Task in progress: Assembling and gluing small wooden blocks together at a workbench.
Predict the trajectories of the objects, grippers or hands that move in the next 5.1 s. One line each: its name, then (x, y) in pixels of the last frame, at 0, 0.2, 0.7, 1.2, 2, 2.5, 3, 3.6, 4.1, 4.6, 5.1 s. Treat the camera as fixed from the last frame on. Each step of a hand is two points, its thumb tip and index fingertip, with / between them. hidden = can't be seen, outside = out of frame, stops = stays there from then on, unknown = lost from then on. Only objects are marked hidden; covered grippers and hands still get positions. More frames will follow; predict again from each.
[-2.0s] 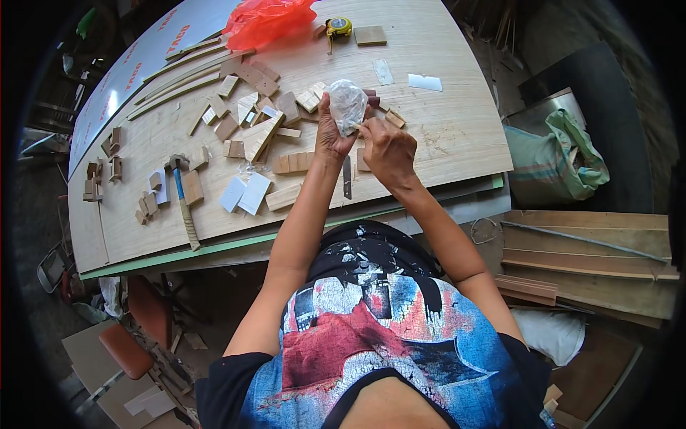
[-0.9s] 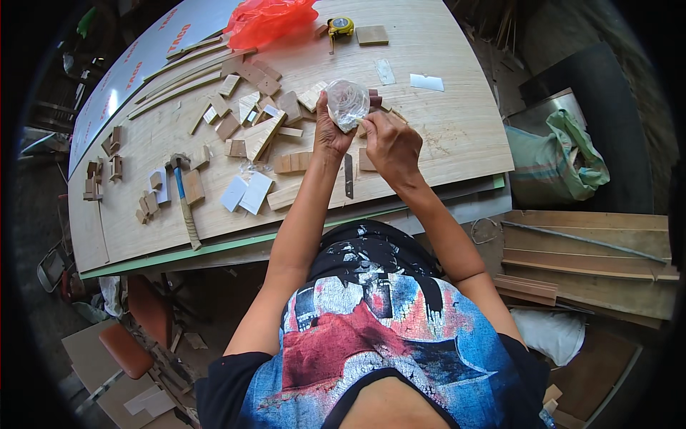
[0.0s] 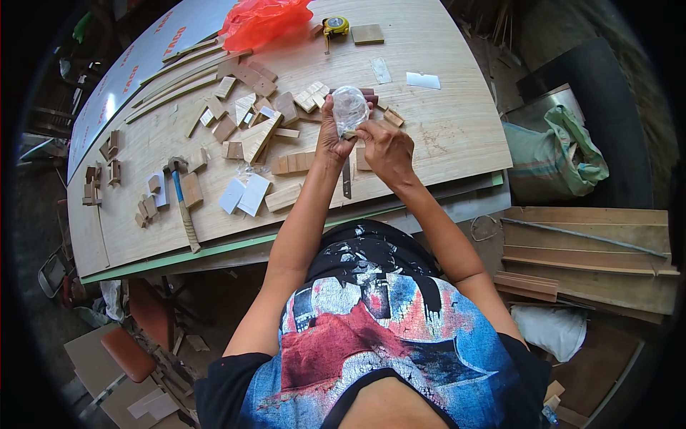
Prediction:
clear plastic bag of white glue: (349, 110) (354, 113) (353, 113) (362, 111) (380, 114) stops
thin wooden glue applicator stick: (353, 134) (356, 136) (364, 134) (365, 116) (388, 102) (383, 106) (387, 106) (383, 110) (387, 108) stops
flat narrow wooden strip: hidden hidden hidden (337, 125) (358, 111) (364, 117) (368, 118) (369, 120) (364, 123) (365, 126) (365, 129)
left hand: (323, 94)/(357, 94) (329, 95)/(360, 95) (326, 95)/(356, 95) (330, 99)/(348, 106) (356, 111)/(362, 106) (361, 117)/(363, 112) (365, 119)/(359, 113) (369, 119)/(369, 115) (368, 113)/(367, 117) (371, 114)/(371, 119) (373, 117)/(373, 121)
right hand: (361, 131)/(362, 131) (364, 130)/(366, 130) (374, 132)/(372, 135) (376, 116)/(367, 118) (395, 115)/(388, 111) (389, 117)/(383, 113) (394, 117)/(386, 114) (391, 120)/(384, 115) (397, 116)/(394, 113) (398, 113)/(398, 112) (399, 113)/(401, 113)

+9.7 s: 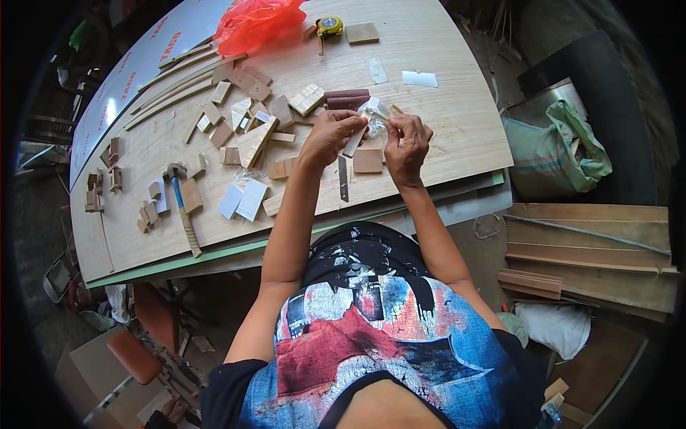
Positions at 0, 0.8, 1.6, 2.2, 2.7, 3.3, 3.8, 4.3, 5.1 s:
thin wooden glue applicator stick: (381, 117) (383, 113) (381, 114) (402, 99) (386, 111) (386, 113) (383, 116) (386, 114) (378, 120)
right hand: (391, 121)/(396, 120) (391, 119)/(396, 119) (389, 120)/(394, 120) (409, 109)/(414, 109) (390, 118)/(393, 115) (394, 118)/(395, 116) (391, 121)/(393, 120) (394, 119)/(395, 118) (387, 125)/(390, 124)

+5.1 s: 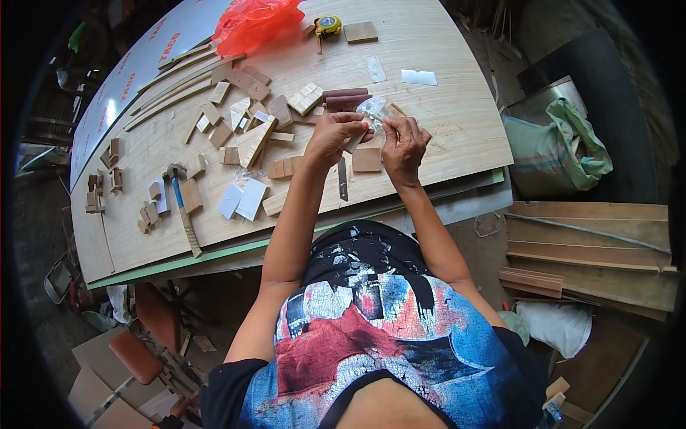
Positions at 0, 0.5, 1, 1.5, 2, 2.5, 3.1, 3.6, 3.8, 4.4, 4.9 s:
thin wooden glue applicator stick: (377, 119) (391, 109) (394, 107) (396, 106) (377, 118) (380, 115) (389, 112) (377, 120) (381, 115) (387, 112) (377, 117)
flat narrow wooden strip: (359, 130) (364, 128) (363, 129) (362, 130) (360, 127) (367, 122) (372, 116) stops
right hand: (387, 124)/(389, 123) (399, 116)/(401, 116) unknown

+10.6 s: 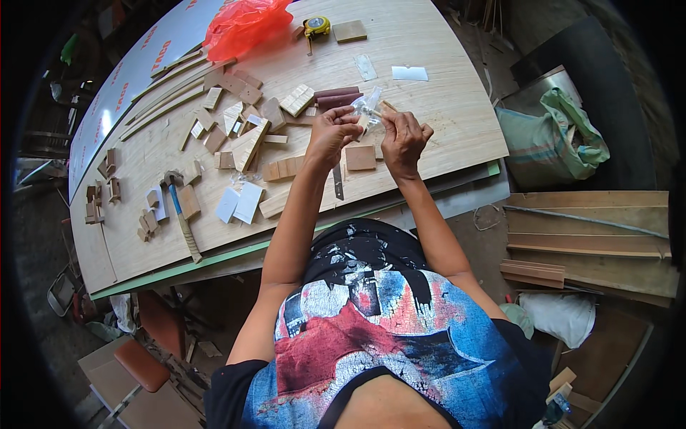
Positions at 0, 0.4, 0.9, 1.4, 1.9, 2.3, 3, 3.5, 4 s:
thin wooden glue applicator stick: (375, 114) (375, 114) (391, 94) (364, 120) (372, 111) (364, 115) (339, 129) (310, 144) (312, 131)
flat narrow wooden strip: (368, 113) (366, 113) (370, 115) (365, 115) (364, 112) (357, 114) (338, 117) (319, 125) (310, 125)
left hand: (361, 126)/(353, 109) (359, 127)/(352, 108) (362, 129)/(356, 109) (358, 127)/(350, 110) (357, 125)/(349, 108) (351, 125)/(344, 107) (320, 138)/(323, 117) (299, 147)/(303, 122) (290, 149)/(293, 122)
right hand: (387, 116)/(388, 117) (386, 117)/(387, 116) (400, 100)/(401, 99) (375, 125)/(376, 124) (384, 115)/(385, 114) (375, 121)/(376, 120) (350, 135)/(352, 134) (323, 150)/(325, 149) (324, 139)/(325, 138)

